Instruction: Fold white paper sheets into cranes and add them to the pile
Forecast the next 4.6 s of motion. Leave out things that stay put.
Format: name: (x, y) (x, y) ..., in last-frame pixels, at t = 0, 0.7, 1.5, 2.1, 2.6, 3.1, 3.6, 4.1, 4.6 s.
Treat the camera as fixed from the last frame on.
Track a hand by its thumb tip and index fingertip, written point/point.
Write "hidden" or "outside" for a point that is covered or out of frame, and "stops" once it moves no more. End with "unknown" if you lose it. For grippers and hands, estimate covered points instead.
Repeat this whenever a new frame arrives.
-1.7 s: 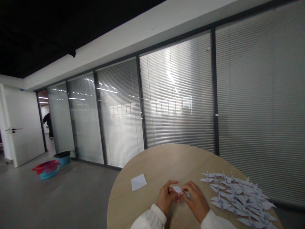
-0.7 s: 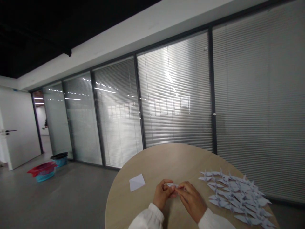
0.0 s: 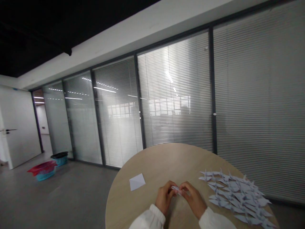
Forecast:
white paper crane: (176, 190) (178, 193) (179, 197) (176, 196) (176, 195) (177, 191) (175, 195) (177, 197) (178, 198)
left hand: (177, 190)/(178, 190) (178, 189)/(176, 184) (180, 192)/(178, 191) (174, 184)/(175, 191) (173, 183)/(173, 190) (171, 181)/(175, 187) (175, 187)/(174, 195) (178, 190)/(176, 195) (179, 192)/(177, 196)
right hand: (180, 190)/(180, 192) (179, 192)/(179, 190) (177, 199)/(178, 204) (176, 203)/(178, 206) (176, 203)/(179, 206) (178, 196)/(176, 199) (180, 193)/(177, 189) (180, 199)/(177, 198) (179, 197)/(180, 198)

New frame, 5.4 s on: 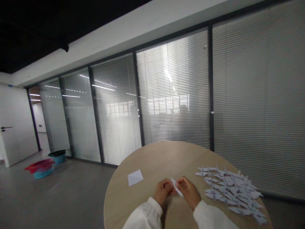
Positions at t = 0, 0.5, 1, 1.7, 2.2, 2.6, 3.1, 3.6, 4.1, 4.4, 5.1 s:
white paper crane: (176, 188) (176, 187) (177, 188) (177, 193) (177, 194) (177, 193) (173, 187) (175, 186) stops
right hand: (176, 183)/(177, 185) (176, 183)/(176, 184) (177, 184)/(176, 189) (175, 188)/(176, 192) (174, 191)/(176, 200) (175, 188)/(176, 197) (174, 189)/(176, 195) (175, 186)/(176, 192) (175, 185)/(175, 191) (175, 184)/(177, 191) (176, 183)/(179, 193)

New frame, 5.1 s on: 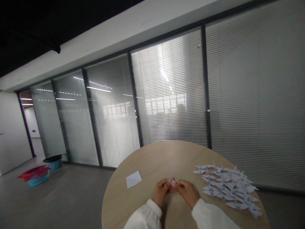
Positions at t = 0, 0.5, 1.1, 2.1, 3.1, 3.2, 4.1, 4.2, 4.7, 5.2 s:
left hand: (171, 180)/(175, 183) (173, 183)/(175, 186) (173, 183)/(176, 187) (172, 180)/(176, 179) (172, 185)/(174, 179) (172, 185)/(174, 179) (174, 185)/(176, 180) (174, 185)/(176, 180) (176, 185)/(175, 179) (174, 183)/(173, 184)
right hand: (174, 183)/(177, 192) (175, 183)/(174, 183) (175, 182)/(175, 185) (177, 180)/(175, 184) (176, 182)/(172, 180) (176, 183)/(172, 180) (176, 182)/(175, 183) stops

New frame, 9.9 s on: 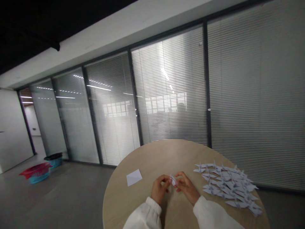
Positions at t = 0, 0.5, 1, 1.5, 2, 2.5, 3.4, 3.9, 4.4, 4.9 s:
right hand: (176, 181)/(175, 178) (177, 182)/(175, 185) (176, 183)/(173, 185) (176, 187)/(167, 178) (174, 181)/(174, 177) (173, 184)/(174, 181) (175, 184)/(178, 180) (175, 183)/(177, 179) (175, 183)/(176, 181) (174, 183)/(178, 183)

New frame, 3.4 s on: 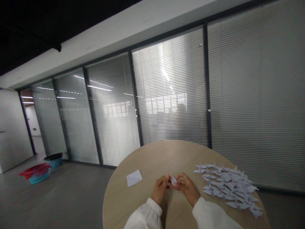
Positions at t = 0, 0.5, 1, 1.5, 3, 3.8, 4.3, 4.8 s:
left hand: (169, 176)/(175, 181) (174, 182)/(176, 182) (172, 179)/(174, 184) (171, 179)/(173, 182) (170, 179)/(172, 182) (166, 176)/(167, 184) (171, 179)/(170, 182) (167, 178)/(169, 182)
right hand: (175, 184)/(179, 180) (175, 184)/(178, 180) (175, 184)/(177, 182) (175, 183)/(178, 183) (174, 184)/(176, 184) (173, 188)/(172, 191) (173, 186)/(173, 189) (173, 187)/(171, 188)

